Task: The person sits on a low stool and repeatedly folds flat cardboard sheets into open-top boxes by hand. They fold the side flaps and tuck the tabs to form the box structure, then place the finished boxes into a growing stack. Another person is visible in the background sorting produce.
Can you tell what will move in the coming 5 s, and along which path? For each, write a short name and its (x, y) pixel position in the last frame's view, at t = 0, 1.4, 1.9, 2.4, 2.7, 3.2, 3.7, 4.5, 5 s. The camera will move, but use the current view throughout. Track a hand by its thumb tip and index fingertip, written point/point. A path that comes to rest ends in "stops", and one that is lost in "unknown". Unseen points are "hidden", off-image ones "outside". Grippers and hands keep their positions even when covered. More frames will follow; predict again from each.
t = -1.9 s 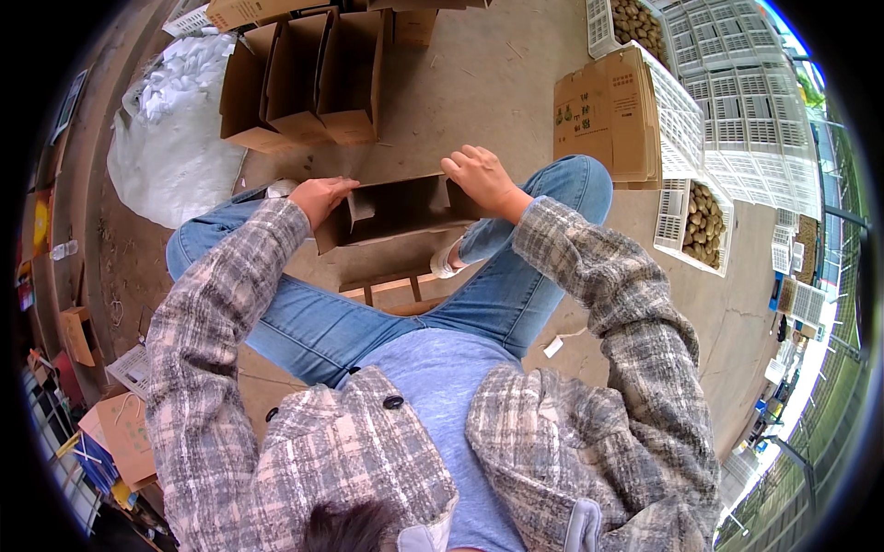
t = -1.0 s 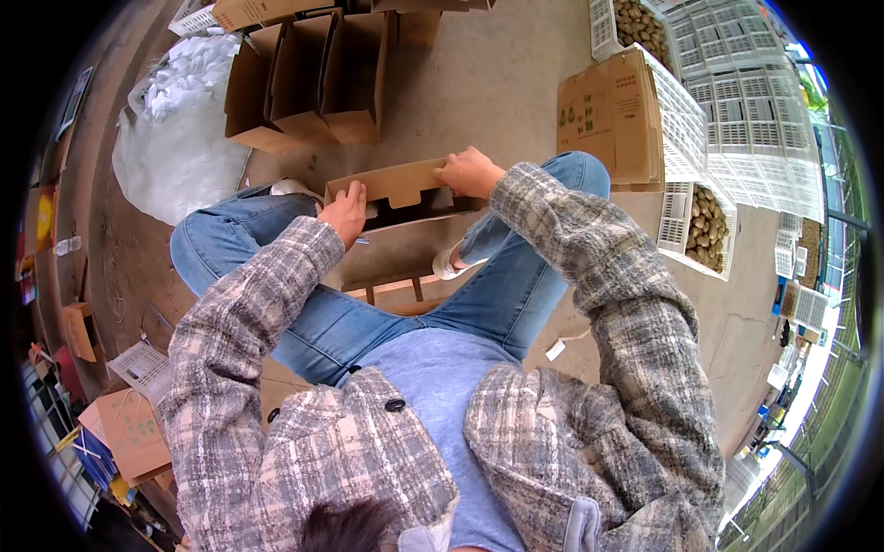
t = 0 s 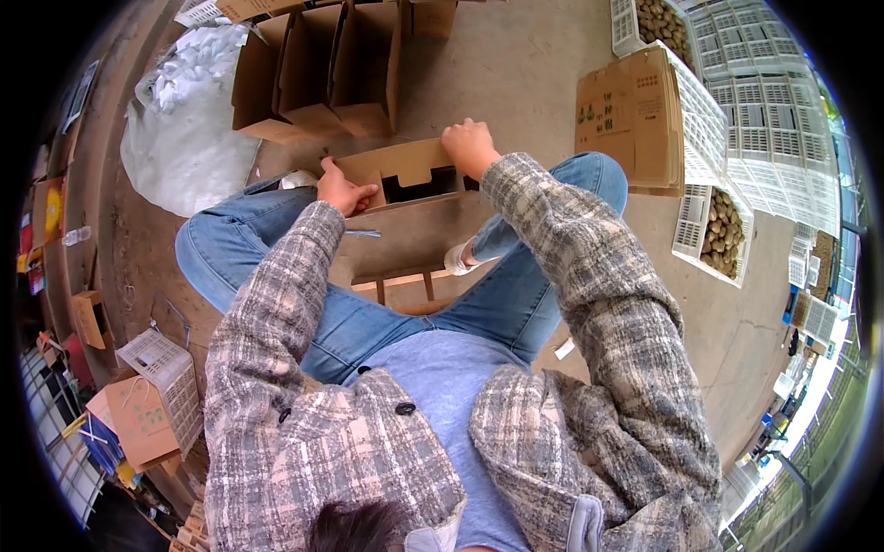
brown printed cardboard box: (401, 174) (414, 171) (410, 180) (422, 197) (414, 178) (416, 167) (413, 191) (412, 189) (423, 182)
left hand: (377, 188)/(335, 162) (373, 190)/(337, 169) (367, 175)/(326, 170) (379, 252)/(358, 169) (385, 213)/(356, 155) (379, 175)/(352, 144) (385, 199)/(358, 190) (381, 198)/(358, 190) (400, 221)/(406, 145)
right hand: (458, 151)/(458, 145) (456, 177)/(483, 146) (456, 163)/(472, 124) (457, 194)/(460, 153) (454, 189)/(452, 159) (448, 170)/(488, 153) (448, 190)/(490, 173) (449, 190)/(489, 175) (474, 147)/(489, 158)

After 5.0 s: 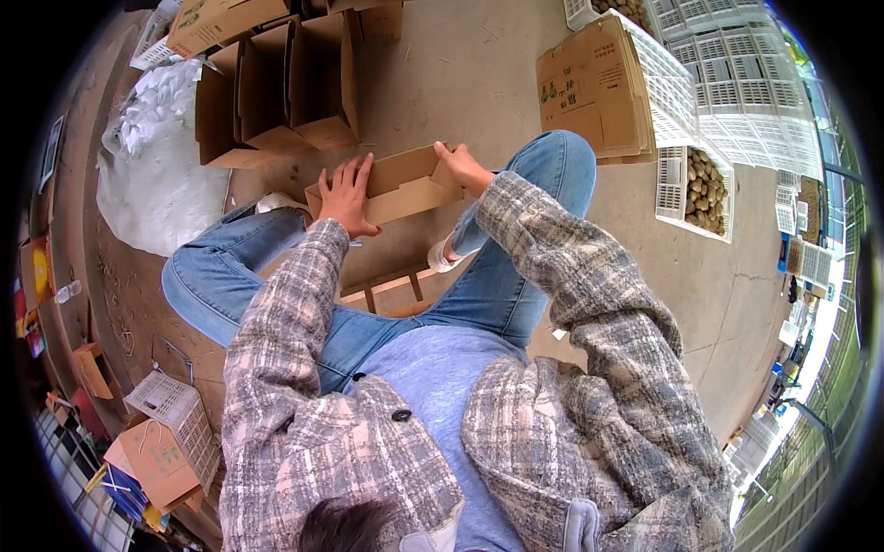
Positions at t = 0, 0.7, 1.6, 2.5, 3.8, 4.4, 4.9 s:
brown printed cardboard box: (389, 186) (463, 121) (370, 65) (375, 76) stops
brown printed cardboard box: hidden hidden hidden (590, 86) (377, 164) (401, 173) (395, 178)
left hand: (374, 228)/(368, 153) (360, 132)/(361, 137) (353, 177)/(358, 174) (359, 182)/(363, 179) (304, 154)/(305, 144) (338, 162)/(336, 159) (339, 162)/(329, 159)
right hand: (436, 143)/(454, 152) (505, 151)/(494, 145) (379, 79)/(392, 76) (611, 98)/(621, 95) (463, 106)/(474, 82) (417, 202)/(407, 200) (422, 206)/(446, 208)

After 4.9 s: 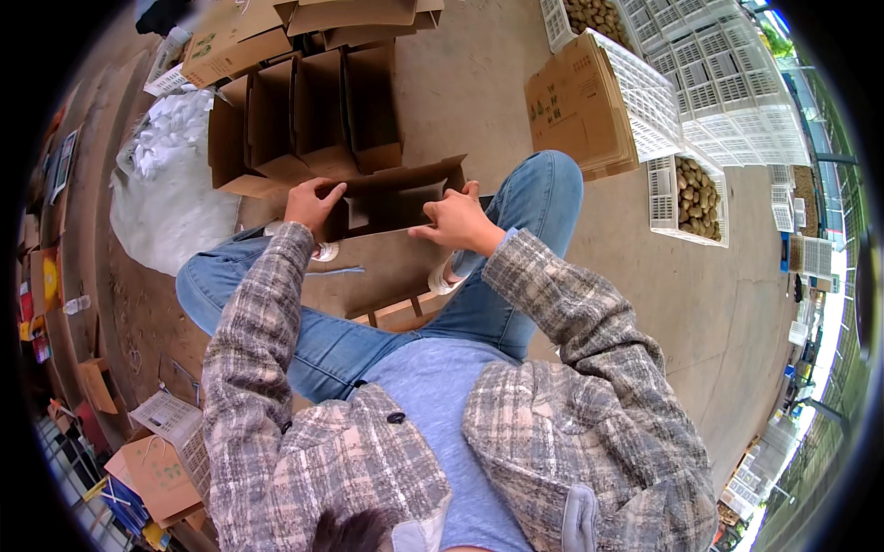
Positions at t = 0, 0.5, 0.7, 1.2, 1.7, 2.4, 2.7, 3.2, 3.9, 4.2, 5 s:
brown printed cardboard box: (394, 200) (383, 206) (388, 204) (397, 213) (398, 223) (409, 204) (406, 201) (404, 213) (389, 208) stops
left hand: (342, 185)/(333, 183) (339, 188)/(336, 188) (338, 184)/(335, 186) (354, 189)/(351, 182) (368, 224)/(368, 186) (379, 201)/(376, 175) (378, 199)/(374, 175) (381, 209)/(378, 185) (332, 217)/(321, 211) (351, 217)/(311, 194) (353, 217)/(324, 207)
right hand: (419, 225)/(441, 226) (427, 196)/(434, 161) (444, 182)/(439, 160) (438, 172)/(438, 176) (435, 223)/(444, 209) (472, 172)/(468, 174) (451, 185)/(466, 178) (433, 209)/(461, 185) (431, 204)/(458, 180) (433, 208)/(461, 184) (433, 199)/(460, 169)

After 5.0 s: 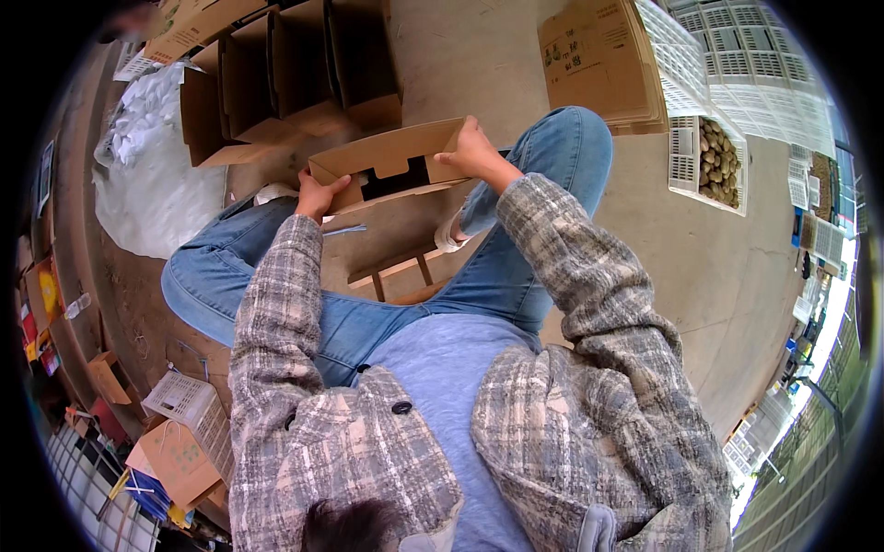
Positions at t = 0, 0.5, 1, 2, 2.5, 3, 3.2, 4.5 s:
brown printed cardboard box: (389, 164) (386, 156) (386, 141) (394, 165) (393, 168) (393, 171) (392, 171) (414, 52)
left hand: (349, 177)/(317, 167) (343, 168)/(317, 166) (344, 171)/(322, 158) (375, 184)/(316, 193) (383, 193)/(315, 202) (374, 189)/(313, 202) (368, 189)/(314, 196) (282, 123)/(315, 115)
right hand: (438, 155)/(469, 121) (417, 152)/(432, 133) (409, 145)/(472, 118) (425, 161)/(475, 134) (429, 166)/(475, 139) (428, 171)/(474, 142) (427, 168)/(473, 139) (545, 126)/(539, 97)

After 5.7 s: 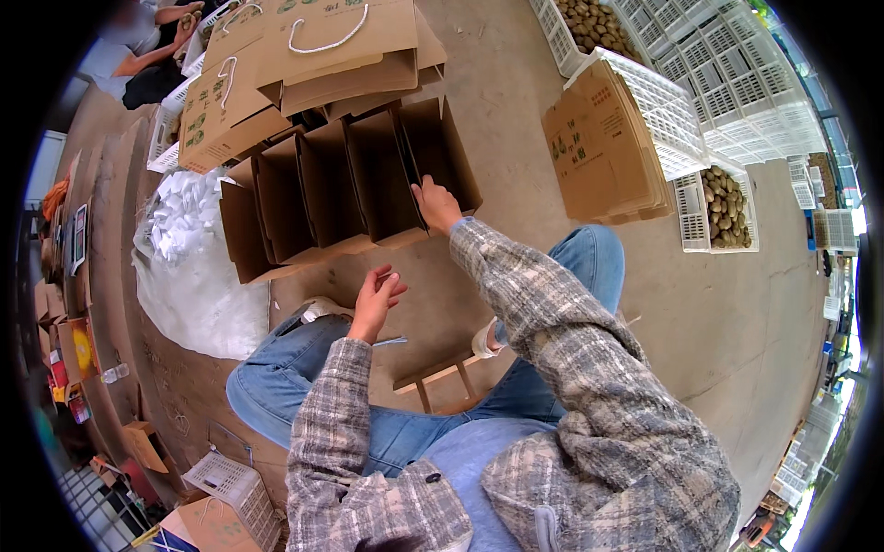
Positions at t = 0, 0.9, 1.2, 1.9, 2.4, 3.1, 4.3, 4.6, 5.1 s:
cardboard box with white rope handle: (338, 48) (330, 21) (319, 3) (455, 16) (424, 20) (414, 5) stops
cardboard box with white rope handle: (387, 94) (387, 94) (387, 94) (387, 94) (387, 94) (378, 26) (448, 47) (429, 54) (409, 64)
left hand: (394, 274)/(391, 267) (439, 244)/(434, 229) (420, 204)/(417, 192) (351, 195)/(355, 188) (382, 189)/(384, 183) (394, 195)/(393, 185) (425, 244)/(415, 250) (398, 246)/(377, 261) (323, 249)/(303, 270)
right hand: (414, 187)/(425, 186) (400, 32)/(397, 14) outside (475, 34)/(471, 37) (439, 23)/(439, 30) (413, 44)/(422, 26) (499, 61)/(505, 68) (467, 72)/(474, 83) (440, 86)/(454, 95)

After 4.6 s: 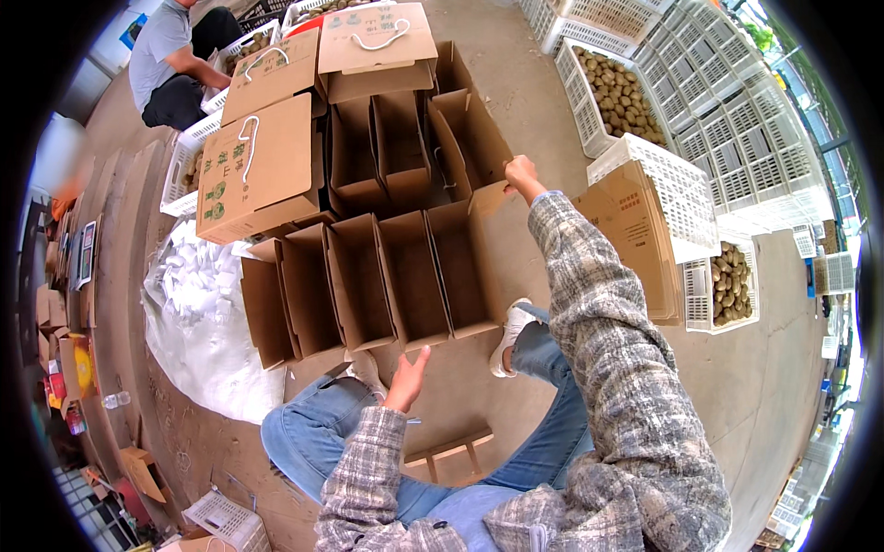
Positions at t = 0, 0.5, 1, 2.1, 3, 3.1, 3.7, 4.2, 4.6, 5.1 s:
cardboard box with white rope handle: (467, 145) (444, 153) (463, 164) stops
brown printed cardboard box: (628, 235) (628, 235) (671, 308) outside (437, 495) (437, 492) (444, 459) (461, 460) (459, 451) (463, 448)
left hand: (425, 349)/(401, 354) (348, 340)/(325, 352) (359, 335)/(360, 334) (360, 426)/(295, 381) (393, 416)/(390, 405) (392, 414)/(389, 403) (371, 384)/(376, 376) (418, 381)/(419, 380) (421, 383)/(429, 358) (433, 407)/(444, 359)
right hand: (500, 162)/(506, 173) (472, 174)/(485, 183) (638, 246)/(647, 241) (752, 328)/(760, 305) (442, 425)/(443, 412) (441, 425)/(442, 413) (496, 407)/(496, 413) (500, 409)/(503, 414) (498, 415)/(503, 416) (504, 408)/(497, 382)

